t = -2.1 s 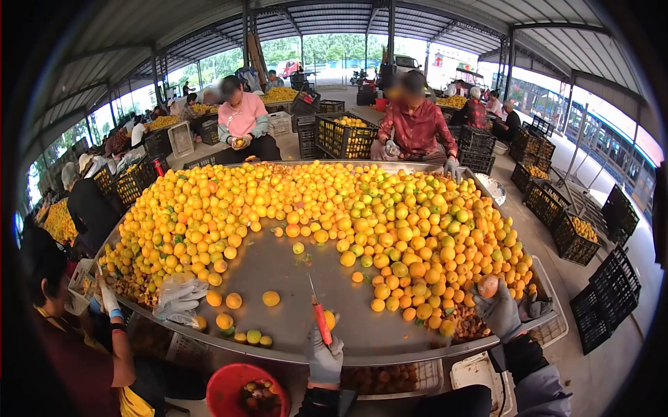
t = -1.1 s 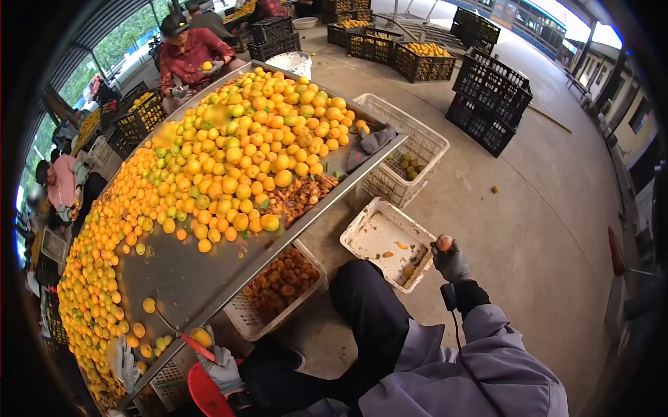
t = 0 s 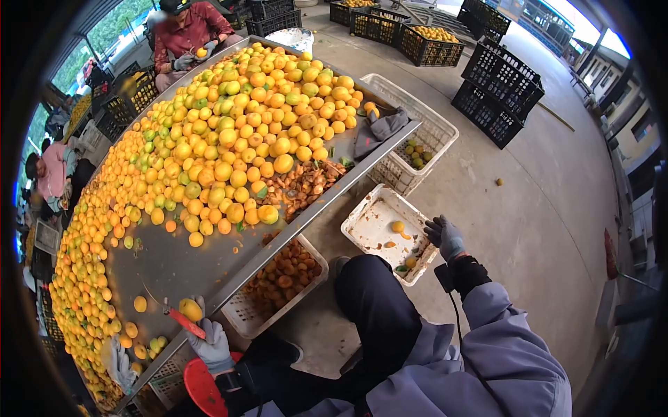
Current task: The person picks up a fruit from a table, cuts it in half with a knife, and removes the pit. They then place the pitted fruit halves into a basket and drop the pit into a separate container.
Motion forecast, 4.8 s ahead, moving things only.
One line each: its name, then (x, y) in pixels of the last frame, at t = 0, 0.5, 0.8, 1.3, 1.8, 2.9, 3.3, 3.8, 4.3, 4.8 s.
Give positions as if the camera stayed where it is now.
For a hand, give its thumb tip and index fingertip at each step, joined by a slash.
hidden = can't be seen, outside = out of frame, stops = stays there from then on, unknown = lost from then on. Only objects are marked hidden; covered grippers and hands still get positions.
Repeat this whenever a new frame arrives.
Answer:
red-handled curved knife: (178, 318) (164, 283) (143, 277) (119, 288) (121, 289) (120, 284) (123, 290) (125, 283) (126, 277) (127, 274)
yellow apricot: (190, 310) (170, 278) (150, 273) (125, 283) (126, 284) (126, 280) (131, 286) (133, 280) (134, 274) (134, 271)
left hand: (182, 325)/(187, 301) (164, 294)/(170, 274) (148, 287)/(150, 269) (124, 296)/(121, 281) (123, 297)/(122, 283) (123, 292)/(124, 277) (128, 298)/(127, 283) (131, 290)/(130, 276) (130, 284)/(131, 271) (131, 282)/(132, 268)
right hand: (442, 215)/(433, 219) (373, 158)/(363, 161) (240, 144)/(242, 146) (167, 159)/(167, 157) (169, 183)/(167, 170) (169, 187)/(167, 170) (167, 193)/(164, 174) (160, 216)/(156, 197) (185, 170)/(192, 157) (190, 150)/(192, 136)

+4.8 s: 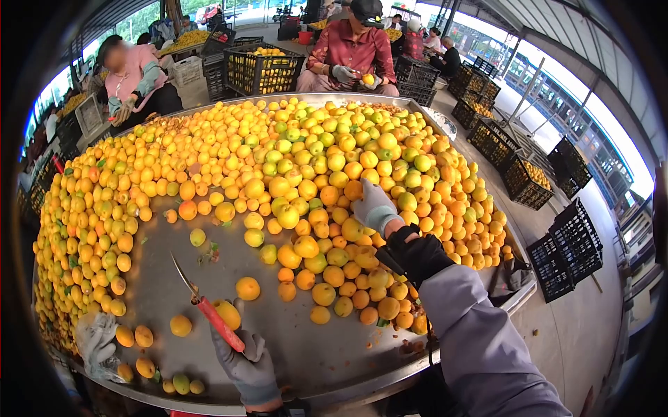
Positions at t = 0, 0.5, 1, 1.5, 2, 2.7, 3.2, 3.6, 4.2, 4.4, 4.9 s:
red-handled curved knife: (209, 312) (217, 313) (218, 315) (226, 320) (241, 325) (235, 308) (231, 296) (239, 301) (239, 302) (234, 310) (251, 339)
yellow apricot: (227, 316) (234, 317) (234, 320) (244, 326) (258, 331) (250, 314) (244, 300) (251, 305) (250, 304) (246, 313) (261, 344)
blemished orange apricot: hidden hidden hidden hidden hidden hidden hidden hidden (462, 157) (472, 159) (504, 217)
left hand: (216, 329)/(220, 307) (219, 331)/(227, 309) (228, 335)/(231, 312) (236, 342)/(238, 318) (250, 349)/(251, 324) (244, 330)/(243, 307) (242, 318)/(237, 294) (246, 321)/(242, 296) (251, 318)/(231, 296) (249, 332)/(235, 308) (268, 362)/(256, 339)
right hand: (360, 202)/(363, 185) (342, 209)/(353, 195) (385, 200)/(387, 190) (390, 244)/(397, 215) (318, 272)/(324, 235) (391, 198)/(398, 183) (365, 197)/(369, 177) (445, 154)/(451, 144) (468, 149)/(462, 148) (481, 155)/(469, 153) (514, 205)/(491, 196)

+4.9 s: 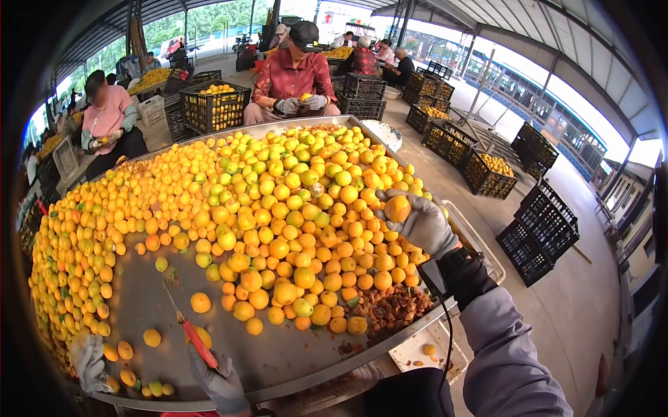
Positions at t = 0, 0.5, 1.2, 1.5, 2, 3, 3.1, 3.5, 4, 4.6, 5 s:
red-handled curved knife: (192, 335) (194, 341) (206, 335) (209, 334) (224, 337) (199, 322) (196, 321) (197, 318) (202, 325) (196, 336) (228, 367)
yellow apricot: (200, 339) (203, 346) (216, 341) (220, 340) (231, 342) (208, 324) (205, 321) (205, 319) (209, 329) (210, 344) (237, 373)
blemished orange apricot: (398, 208) (396, 303) (452, 340) (470, 341) (439, 371) stops
apricot with white mold: (316, 190) (316, 190) (316, 190) (316, 190) (316, 190) (316, 190) (317, 191) (321, 188) (340, 196) (454, 302) (457, 366)
left hand: (206, 353)/(198, 335) (191, 357)/(200, 342) (211, 354)/(208, 331) (212, 351)/(218, 330) (228, 354)/(220, 333) (211, 346)/(203, 326) (222, 344)/(193, 320) (208, 340)/(189, 318) (195, 340)/(204, 326) (204, 359)/(205, 335) (241, 390)/(226, 365)
right hand: (414, 196)/(388, 192) (421, 299)/(387, 275) (460, 354)/(450, 325) (474, 342)/(466, 331) (447, 365)/(449, 361) (332, 202)/(341, 184) (323, 199)/(333, 179) (316, 196)/(325, 190) (332, 206)/(338, 195) (445, 315)/(454, 302) (455, 369)/(461, 370)

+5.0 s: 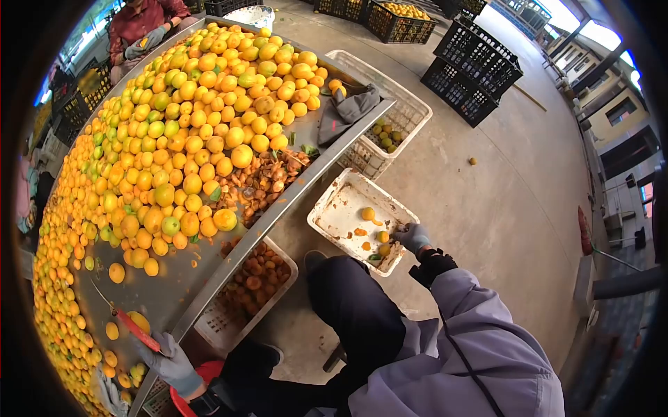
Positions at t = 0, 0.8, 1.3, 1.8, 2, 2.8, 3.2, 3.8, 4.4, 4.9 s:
red-handled curved knife: (127, 322) (135, 327) (97, 284) (92, 280) (89, 283) (83, 286) (100, 292) (92, 290) (109, 295) (106, 296)
yellow apricot: (137, 324) (144, 331) (106, 284) (97, 276) (94, 279) (88, 281) (105, 286) (95, 279) (112, 284) (111, 286)
left hand: (144, 340)/(129, 320) (138, 349)/(135, 326) (101, 304)/(101, 276) (95, 299)/(95, 280) (92, 301)/(94, 283) (87, 304)/(84, 283) (109, 299)/(99, 293) (91, 299)/(94, 281) (109, 303)/(109, 290) (118, 300)/(108, 293)
right hand: (394, 233)/(404, 233) (423, 191)/(419, 186) (265, 86)/(269, 73) (200, 109)/(199, 91) (180, 126)/(176, 110) (164, 180)/(150, 167) (174, 93)/(176, 70) (152, 102)/(162, 73) (153, 127)/(160, 118) (184, 109)/(182, 96)

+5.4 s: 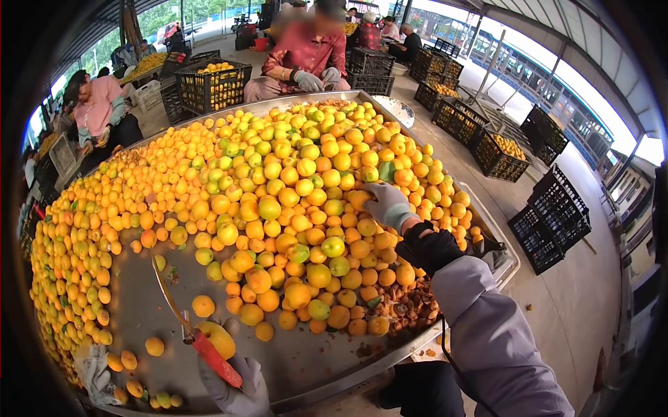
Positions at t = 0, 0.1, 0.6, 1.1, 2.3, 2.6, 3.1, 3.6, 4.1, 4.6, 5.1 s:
red-handled curved knife: (205, 348) (204, 349) (209, 349) (209, 347) (358, 393) (386, 387) (423, 374) (420, 370) (463, 377) (470, 336) (461, 334)
yellow apricot: (217, 342) (217, 343) (220, 343) (222, 342) (311, 385) (321, 401) (269, 367) (252, 371) stops
ripe orange apricot: (360, 199) (358, 198) (355, 195) (357, 192) (341, 336) (334, 394) (306, 350) (303, 342) (333, 360) (336, 342) (391, 325)
left hand: (195, 362)/(201, 337) (196, 365)/(201, 342) (198, 364)/(200, 338) (196, 362)/(197, 338) (330, 408)/(306, 383) outside/(324, 403) (286, 378)/(263, 361) (313, 352)/(296, 333) (323, 354)/(318, 347) (312, 343)/(332, 331) (377, 325)/(387, 317)
right hand: (366, 203)/(365, 185) (364, 200)/(362, 182) (356, 210)/(356, 183) (351, 206)/(363, 192) (367, 411)/(356, 403) (396, 385)/(375, 382) (435, 370)/(408, 380) (428, 373)/(409, 373) (472, 382)/(451, 381) (480, 338)/(457, 335) (467, 341)/(451, 334)

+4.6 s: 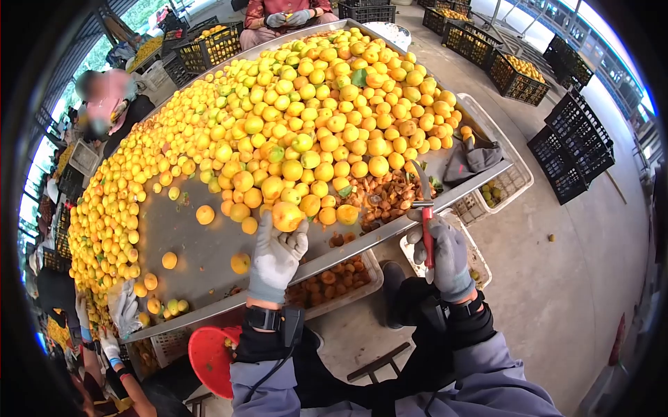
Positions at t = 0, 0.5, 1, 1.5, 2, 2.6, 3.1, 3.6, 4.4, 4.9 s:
red-handled curved knife: (427, 219) (418, 217) (395, 228) (401, 228) (407, 225) (409, 223) (408, 221) (401, 221) (424, 207) (413, 231)
ripe orange apricot: (286, 216) (339, 201) (368, 195) (378, 192) (385, 199) (392, 198) (388, 200) (384, 203) (372, 188) (374, 196)
left hand: (262, 214)/(286, 208) (319, 197)/(340, 196) (343, 196)/(361, 188) (360, 193)/(373, 183) (373, 202)/(377, 192) (381, 201)/(383, 192) (380, 202)/(379, 195) (380, 207)/(375, 194) (359, 198)/(366, 179) (349, 195)/(375, 184)
right hand: (437, 221)/(413, 217) (424, 224)/(408, 216) (400, 243)/(401, 211) (403, 244)/(408, 209) (407, 241)/(413, 207) (409, 240)/(417, 207) (409, 232)/(415, 206) (401, 231)/(407, 214) (423, 217)/(425, 201) (413, 249)/(417, 215)

